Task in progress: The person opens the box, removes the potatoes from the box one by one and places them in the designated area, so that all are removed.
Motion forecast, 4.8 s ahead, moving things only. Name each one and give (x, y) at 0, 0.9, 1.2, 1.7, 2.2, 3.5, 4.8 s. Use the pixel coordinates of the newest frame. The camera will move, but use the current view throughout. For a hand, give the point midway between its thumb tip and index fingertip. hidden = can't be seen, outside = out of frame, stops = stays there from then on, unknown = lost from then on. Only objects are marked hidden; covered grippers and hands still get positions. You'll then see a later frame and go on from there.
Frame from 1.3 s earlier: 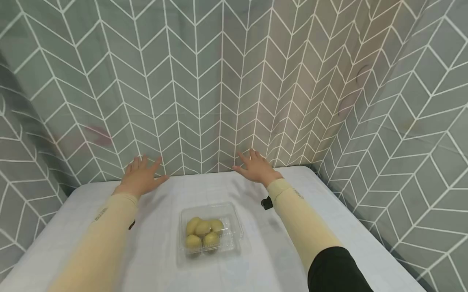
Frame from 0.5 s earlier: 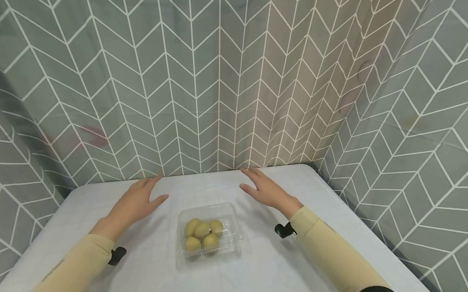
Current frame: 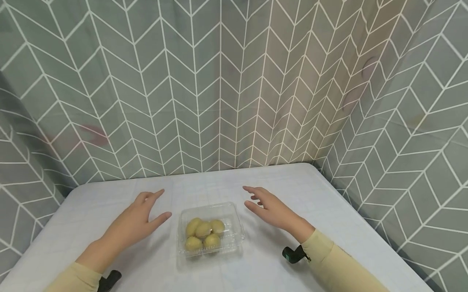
clear plastic clamshell box: (210, 230) (210, 230) (209, 231) (209, 230) (208, 230) (208, 227) (207, 220)
left hand: (163, 202) (179, 234) (181, 240) (181, 241) (183, 241) (179, 229) (176, 203)
right hand: (242, 196) (238, 225) (235, 232) (235, 234) (235, 236) (236, 219) (230, 191)

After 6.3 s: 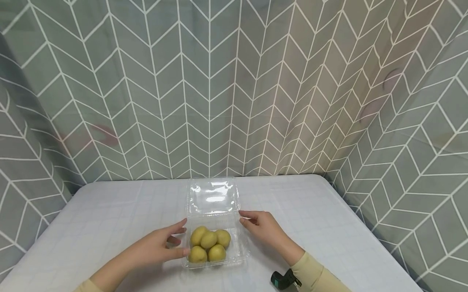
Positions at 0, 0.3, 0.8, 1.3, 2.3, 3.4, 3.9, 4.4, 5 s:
small yellow potato: (209, 239) (209, 239) (209, 239) (209, 239) (209, 241) (224, 220) (243, 202) (256, 204) (273, 207)
left hand: (185, 237) (184, 242) (184, 245) stops
right hand: (238, 218) (238, 219) (235, 215) (218, 223) (204, 242) (217, 222) (237, 204) (251, 206) (269, 209)

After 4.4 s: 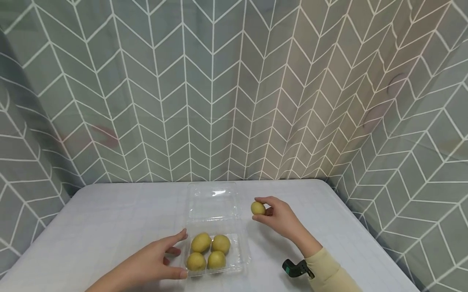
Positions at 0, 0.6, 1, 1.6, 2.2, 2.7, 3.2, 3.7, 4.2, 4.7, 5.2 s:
small yellow potato: (258, 208) (275, 212) (275, 213) (280, 215) stops
right hand: (253, 211) (271, 214) (271, 216) (275, 217) (276, 218) (277, 217) (277, 217) (280, 212) (276, 210) (260, 212) (244, 218)

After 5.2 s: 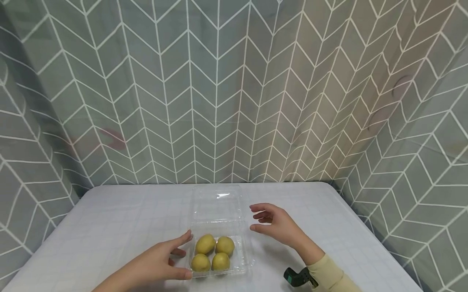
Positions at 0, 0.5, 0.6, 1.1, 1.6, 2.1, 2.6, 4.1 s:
yellow potato: (225, 246) (225, 246) (225, 246) (225, 246) (225, 246) (225, 247) (225, 246) (243, 224)
right hand: (248, 219) (235, 230) (233, 231) (224, 241) (221, 252) (222, 253) (220, 252) (237, 227)

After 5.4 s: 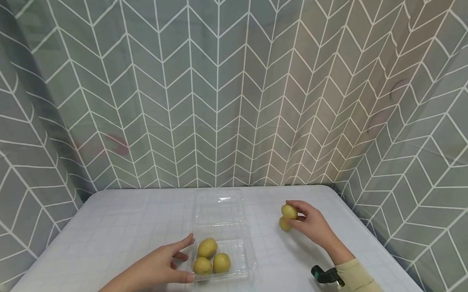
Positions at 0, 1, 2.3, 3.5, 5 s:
yellow potato: (289, 212) (304, 214) (309, 219) stops
right hand: (286, 214) (302, 215) (307, 219) (310, 217) (268, 212)

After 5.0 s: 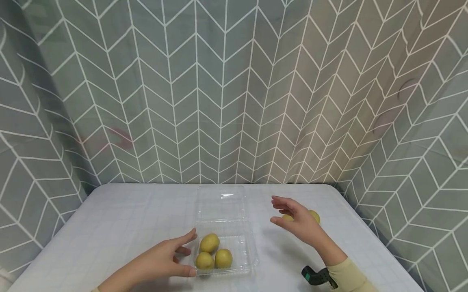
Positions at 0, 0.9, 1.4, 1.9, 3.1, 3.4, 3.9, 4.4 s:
yellow potato: (224, 259) (224, 259) (224, 259) (224, 259) (223, 255) (225, 247) (229, 239) (239, 233)
right hand: (271, 210) (233, 231) (224, 241) (221, 255) (219, 262) (219, 254) (223, 244) (234, 237)

